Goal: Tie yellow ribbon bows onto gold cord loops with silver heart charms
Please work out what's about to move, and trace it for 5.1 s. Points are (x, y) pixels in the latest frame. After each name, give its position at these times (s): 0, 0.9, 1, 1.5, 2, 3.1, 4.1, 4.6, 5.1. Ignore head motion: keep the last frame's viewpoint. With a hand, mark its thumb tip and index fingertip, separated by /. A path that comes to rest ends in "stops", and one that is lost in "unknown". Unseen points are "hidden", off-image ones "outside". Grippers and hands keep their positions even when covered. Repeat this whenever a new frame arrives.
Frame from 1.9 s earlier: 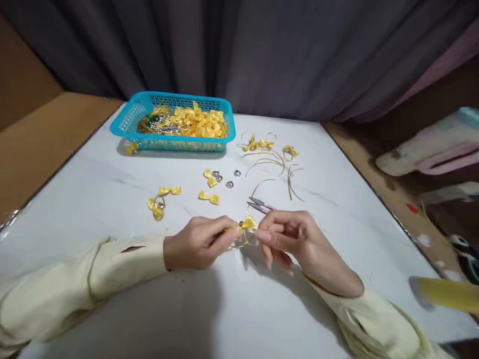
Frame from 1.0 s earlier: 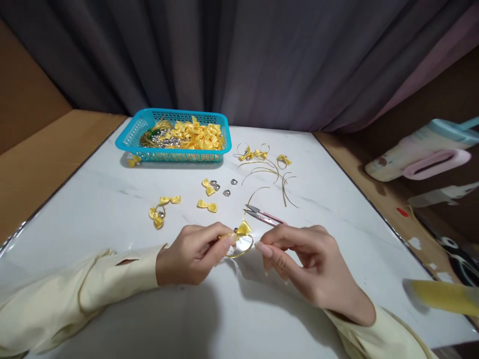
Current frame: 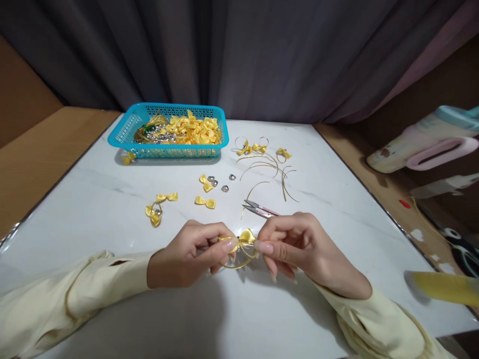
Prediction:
yellow ribbon bow with gold cord loop and heart charm: (242, 240) (243, 245) (243, 245) (242, 249) (239, 244) (238, 232) (239, 234) (240, 238) (239, 229)
left hand: (232, 241)/(229, 260) (229, 250)/(233, 260) (228, 252)/(233, 266) (220, 257)/(213, 274) (224, 256)/(216, 268) (230, 240)/(227, 252) (230, 245)/(224, 260) (230, 249)/(222, 265) (233, 235)/(231, 245)
right hand: (253, 248)/(265, 259) (256, 248)/(263, 254) (256, 248)/(265, 256) (253, 252)/(266, 262) (267, 271)/(267, 278) (269, 256)/(255, 262) (260, 249)/(257, 265) (268, 266)/(261, 282) (269, 269)/(248, 268)

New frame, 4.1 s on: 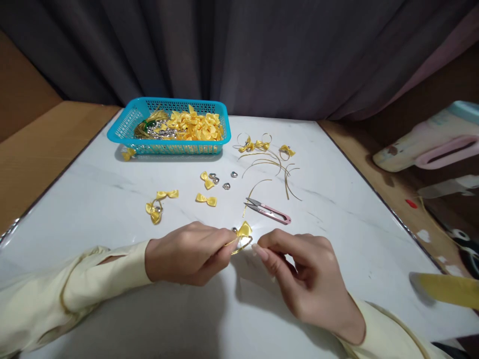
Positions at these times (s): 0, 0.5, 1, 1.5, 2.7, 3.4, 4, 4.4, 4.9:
yellow ribbon bow with gold cord loop and heart charm: (241, 233) (242, 237) (242, 229) (242, 225) (242, 227) (231, 208) (239, 231) (239, 246) (242, 239)
left hand: (232, 244)/(226, 259) (232, 248)/(223, 265) (235, 234)/(233, 245) (234, 228)/(231, 244) (233, 230)/(232, 246) (227, 213)/(226, 225) (232, 232)/(228, 248) (237, 247)/(229, 261) (240, 239)/(234, 255)
right hand: (263, 249)/(260, 266) (272, 267)/(264, 284) (272, 270)/(250, 269) (267, 251)/(254, 251) (265, 247)/(259, 262) (255, 291)/(266, 321) (261, 230)/(259, 244) (246, 241)/(245, 257) (253, 235)/(250, 251)

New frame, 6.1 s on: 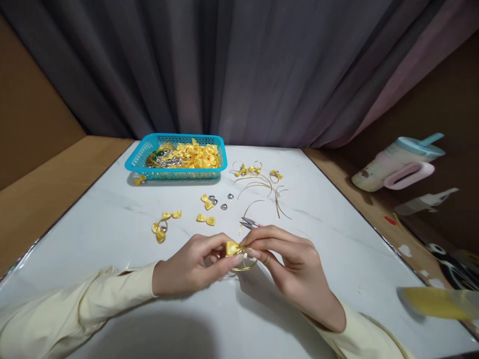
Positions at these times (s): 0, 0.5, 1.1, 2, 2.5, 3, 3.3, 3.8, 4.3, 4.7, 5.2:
left hand: (238, 260)/(233, 266) (238, 255)/(228, 270) (237, 256)/(222, 267) (238, 252)/(236, 268) (238, 265)/(233, 259) (238, 256)/(236, 266) (240, 252)/(242, 266) (238, 244)/(238, 260) (236, 243)/(238, 256) (234, 246)/(238, 260) (234, 247)/(238, 260)
right hand: (253, 248)/(245, 259) (251, 248)/(243, 260) (252, 247)/(246, 259) (253, 247)/(243, 261) (252, 247)/(244, 263) (254, 248)/(244, 260) (254, 248)/(244, 261) (267, 242)/(260, 250) (266, 265)/(239, 272) (268, 258)/(244, 270) (271, 260)/(242, 267)

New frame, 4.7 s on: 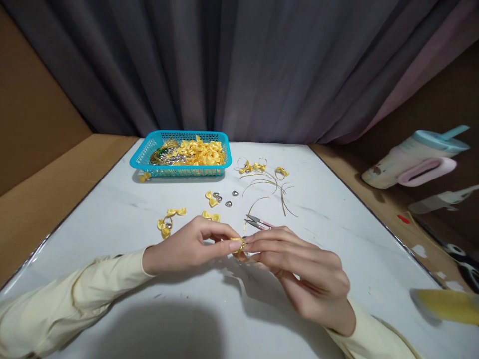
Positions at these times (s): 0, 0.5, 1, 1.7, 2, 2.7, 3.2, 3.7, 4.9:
yellow ribbon bow with gold cord loop and heart charm: (242, 247) (243, 250) (248, 238) (249, 238) (248, 237) (248, 233) (246, 231) (246, 231) (249, 266)
left hand: (239, 244)/(244, 258) (239, 245)/(243, 258) (241, 240)/(245, 256) (241, 239)/(247, 257) (240, 238)/(246, 256) (241, 233)/(248, 254) (238, 233)/(242, 253) (237, 235)/(238, 254) (249, 260)/(260, 290)
right hand: (275, 257)/(250, 269) (278, 259)/(248, 265) (277, 257)/(261, 263) (268, 256)/(257, 266) (269, 256)/(257, 267) (264, 257)/(252, 261) (254, 248)/(252, 264) (253, 245)/(249, 260) (269, 258)/(257, 263)

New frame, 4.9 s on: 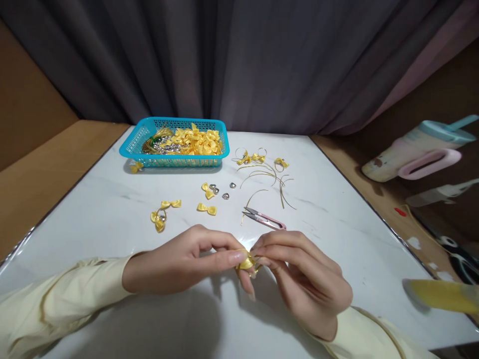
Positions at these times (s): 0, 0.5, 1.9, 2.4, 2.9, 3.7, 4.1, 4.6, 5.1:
yellow ribbon bow with gold cord loop and heart charm: (246, 262) (246, 265) (247, 258) (247, 249) (245, 251) (246, 250) (246, 252) (243, 254) (248, 254)
left hand: (247, 255)/(258, 286) (250, 252)/(262, 283) (245, 259)/(243, 282) (246, 259)/(246, 262) (238, 253)/(246, 252) (244, 236)/(239, 244) (245, 245)/(240, 250) (239, 254)/(240, 248) (241, 247)/(239, 252)
right hand: (268, 253)/(256, 260) (273, 257)/(253, 258) (274, 254)/(261, 255) (280, 251)/(261, 254) (275, 250)/(257, 256) (264, 249)/(249, 250) (261, 242)/(252, 253) (247, 247)/(249, 258) (256, 246)/(262, 250)

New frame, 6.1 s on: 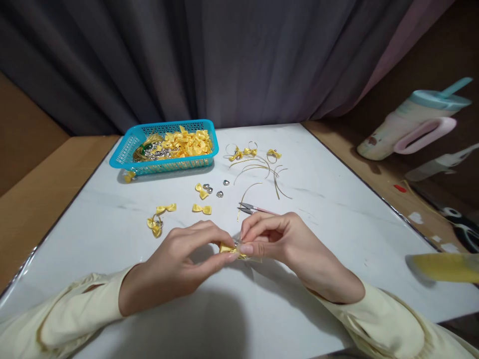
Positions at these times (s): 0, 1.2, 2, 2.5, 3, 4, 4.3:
yellow ribbon bow with gold cord loop and heart charm: (234, 250) (234, 248) (233, 248) (237, 253) (237, 253) (227, 229) (230, 233)
left hand: (230, 252)/(235, 253) (236, 234)/(232, 239) (237, 252)/(231, 246) (238, 248)/(235, 248) (235, 244)/(231, 239) (221, 230)/(218, 226) (223, 233)/(216, 228)
right hand: (238, 248)/(245, 252) (244, 241)/(235, 247) (235, 246)/(234, 248) (238, 248)/(238, 250) (243, 244)/(234, 252) (269, 224)/(270, 233) (246, 240)/(242, 249)

